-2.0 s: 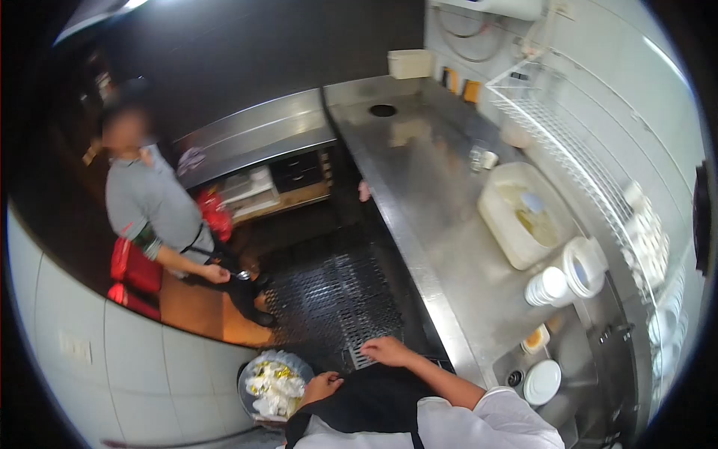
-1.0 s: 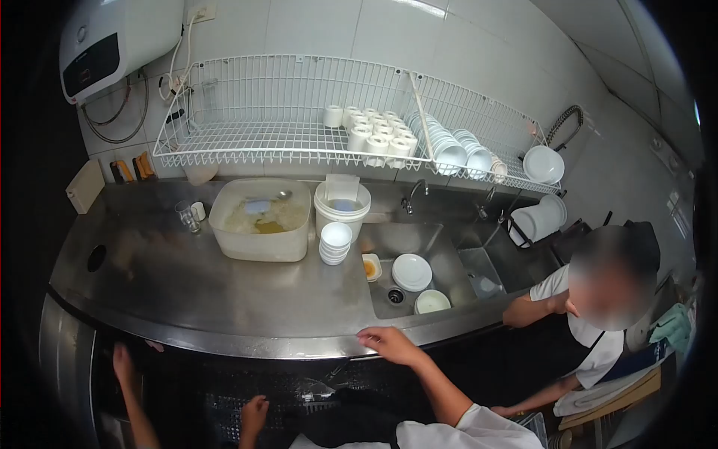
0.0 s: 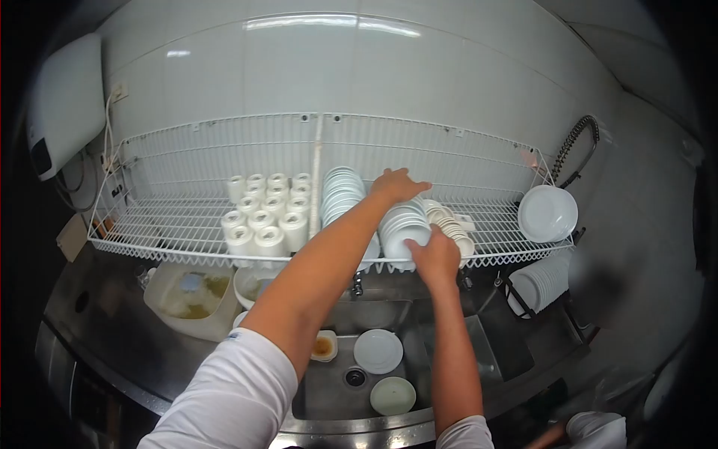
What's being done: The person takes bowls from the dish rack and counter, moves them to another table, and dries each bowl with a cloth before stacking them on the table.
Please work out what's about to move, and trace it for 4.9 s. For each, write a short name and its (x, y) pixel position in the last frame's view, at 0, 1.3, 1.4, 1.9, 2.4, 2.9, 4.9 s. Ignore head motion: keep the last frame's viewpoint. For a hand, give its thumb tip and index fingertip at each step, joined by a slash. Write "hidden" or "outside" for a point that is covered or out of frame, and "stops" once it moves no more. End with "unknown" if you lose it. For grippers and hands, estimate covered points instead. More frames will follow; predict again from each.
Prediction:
stack of white bowls: (404, 230) (280, 246) (208, 294) (112, 426) (85, 413) hidden hidden
left hand: (428, 189)/(404, 176) (253, 223)/(222, 206) (158, 283)/(159, 268) unknown
right hand: (409, 243)/(430, 235) (284, 268)/(302, 246) (218, 304)/(233, 281) (102, 422)/(105, 416) unknown

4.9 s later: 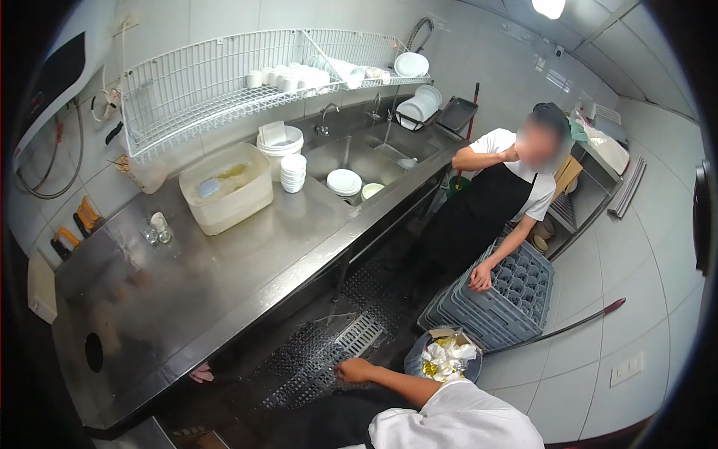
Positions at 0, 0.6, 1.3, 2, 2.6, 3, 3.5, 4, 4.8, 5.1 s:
tall stack of white bowls: (339, 67) (339, 67) (339, 67) (333, 63) (336, 66) (339, 60) (347, 56) (347, 55) (367, 47) (350, 73)
short stack of white bowls: (352, 76) (352, 76) (352, 76) (333, 86) (341, 85) (348, 76) (352, 76) (353, 74) (389, 79) (382, 105)
left hand: (207, 442)/(208, 438) (239, 266)/(245, 265) (325, 80)/(325, 79) (328, 56)/(313, 56) (333, 58)/(309, 61) (329, 52)/(309, 63) (335, 49)/(339, 55) (332, 48)/(338, 53) (354, 42)/(364, 43) (343, 67)/(348, 66)
right hand: (338, 374)/(337, 369) (367, 294)/(368, 291) (380, 116)/(380, 103) (354, 74)/(354, 70) (358, 73)/(352, 71) (360, 63)/(358, 66) (361, 66)/(355, 66) (362, 62)/(355, 66) (396, 74)/(387, 69) (382, 95)/(366, 97)

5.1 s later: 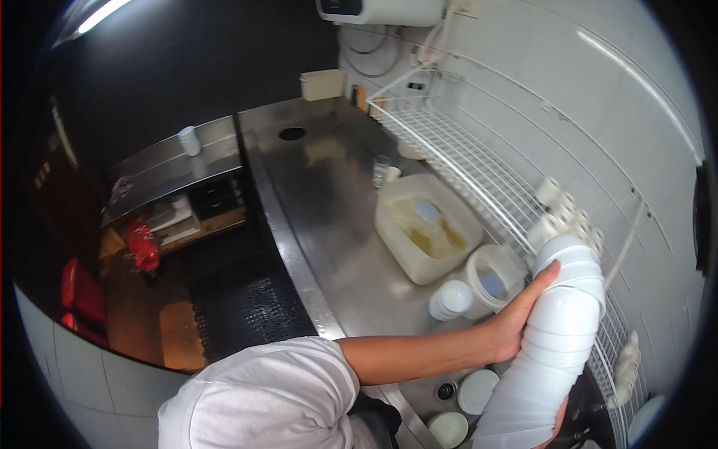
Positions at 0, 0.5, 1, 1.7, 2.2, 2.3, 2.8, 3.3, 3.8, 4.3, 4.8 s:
tall stack of white bowls: (567, 297) (317, 226) (245, 179) (263, 179) (287, 182) (288, 182) (239, 158) (186, 151) (173, 154) (162, 153) (158, 153)
short stack of white bowls: (523, 404) (325, 297) (244, 226) (257, 219) (282, 227) (287, 228) (274, 194) (220, 156) (220, 149) (211, 141) (204, 132)
left hand: (553, 260)/(581, 284) (291, 201)/(329, 211) (231, 168)/(253, 168) (250, 164)/(271, 169) (274, 165)/(294, 169) (272, 164)/(293, 166) (219, 156)/(240, 149) (172, 155)/(185, 146) (163, 161)/(172, 154) (152, 164)/(161, 157) (149, 159)/(158, 151)
right hand: (541, 397)/(545, 368) (342, 282)/(352, 267) (246, 215)/(264, 200) (254, 206)/(277, 192) (288, 215)/(303, 202) (302, 212)/(296, 203) (285, 190)/(276, 189) (229, 154)/(223, 156) (230, 146)/(225, 150) (217, 138)/(219, 143) (205, 131)/(212, 135)

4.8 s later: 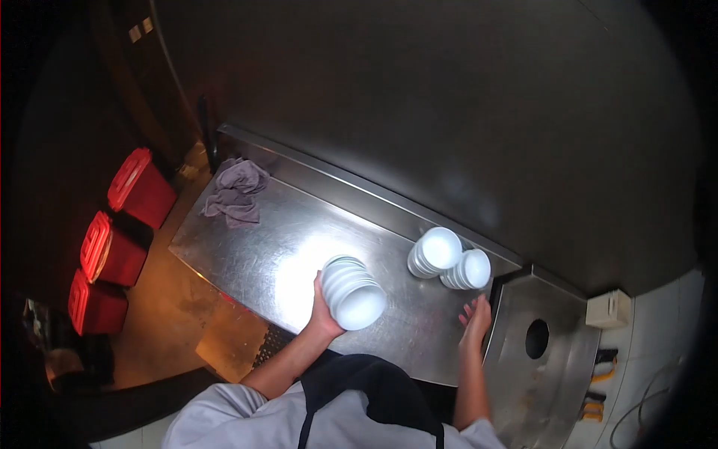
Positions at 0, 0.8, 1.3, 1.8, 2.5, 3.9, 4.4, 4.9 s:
tall stack of white bowls: (352, 293) (365, 286) (368, 288) (376, 281) (385, 233) stops
gray-purple cloth: (236, 192) (236, 192) (236, 192) (236, 192) (236, 192) (291, 293) (252, 335) (247, 319)
left hand: (321, 270)/(354, 268) (354, 262)/(375, 273) (352, 262)/(372, 275) (355, 257)/(379, 280) (362, 251)/(357, 226) (237, 394)/(225, 372) (189, 405)/(192, 386) (155, 360)/(146, 342)
right hand: (476, 296)/(475, 295) (390, 289)/(393, 275) (387, 289)/(391, 279) (391, 271)/(396, 270) (392, 249)/(393, 246) (303, 339)/(295, 335) (250, 408)/(230, 367) (240, 363)/(231, 351)

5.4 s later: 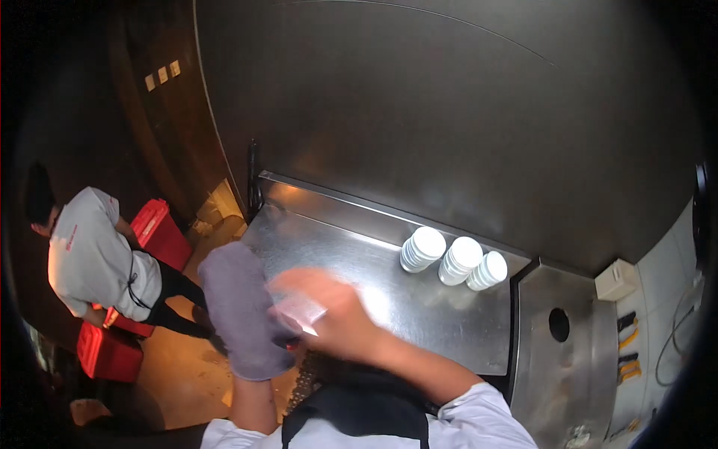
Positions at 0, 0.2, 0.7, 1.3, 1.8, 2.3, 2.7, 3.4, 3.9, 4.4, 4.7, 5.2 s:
gray-purple cloth: (242, 309) (219, 294) (282, 293) (325, 277) (273, 249) (283, 269) (301, 264) (331, 287) (317, 266) (310, 266) (276, 247) (297, 258)
small white bowl: (429, 241) (428, 238) (432, 235) (335, 206) (241, 196) (263, 231) (303, 237) (339, 243) (342, 234) stops
small white bowl: hidden hidden hidden (423, 244) (423, 244) (423, 244) (423, 244) (423, 244) (419, 225) (301, 215) (253, 200) (305, 222)
left hand: (253, 300)/(244, 291) (211, 265)/(205, 257) (294, 262)/(292, 259) (345, 231)/(319, 200) (244, 212)/(243, 195) (254, 239)/(259, 227) (301, 258)/(299, 245) (329, 255)/(323, 254) (333, 254)/(331, 244) (302, 218)/(300, 203) (249, 195)/(244, 182) (308, 243)/(300, 218)
right hand: (297, 306)/(292, 284) (418, 258)/(417, 247) (435, 249)/(434, 246) (338, 296)/(352, 261) (336, 257)/(332, 231) (311, 223)/(289, 219) (291, 268)/(295, 253) (399, 260)/(405, 250) (420, 238)/(421, 236) (331, 305)/(339, 294) (353, 266)/(354, 261) (307, 220)/(294, 221)

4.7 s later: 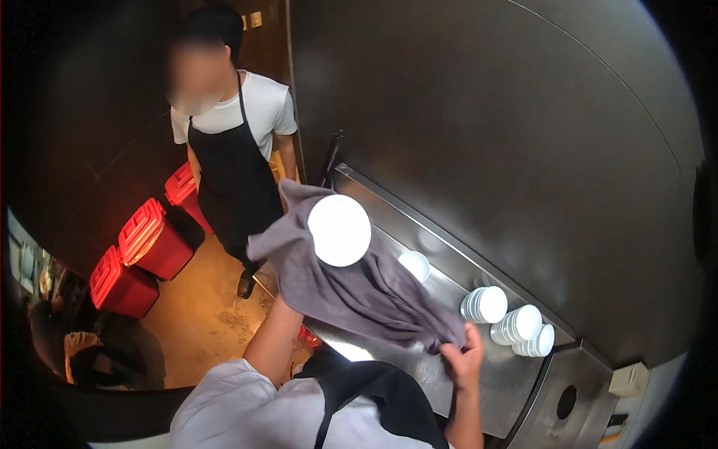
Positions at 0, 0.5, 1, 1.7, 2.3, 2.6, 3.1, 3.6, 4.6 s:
gray-purple cloth: (350, 286) (370, 303) (380, 297) (392, 307) (405, 321) (395, 307) (394, 309) (398, 302) (436, 295)
small white bowl: (339, 230) (396, 274) (416, 281) (415, 282) (413, 284) (411, 262) stops
small white bowl: (492, 304) (492, 304) (492, 304) (492, 304) (492, 304) (492, 304) (494, 303) (501, 301) (472, 269)
left hand: (336, 227)/(329, 199) (390, 294)/(388, 259) (414, 307)/(416, 261) (403, 303)/(413, 286) (409, 270)/(418, 272) (399, 272)/(393, 268) (404, 272)/(397, 268) (388, 271)/(413, 275) (461, 303)/(483, 273)
right hand: (438, 345)/(437, 333) (404, 281)/(386, 274) (405, 295)/(402, 283) (411, 318)/(412, 295) (431, 301)/(431, 298) (429, 338)/(430, 337) (485, 320)/(489, 316) (512, 307)/(506, 304) (411, 362)/(421, 347)

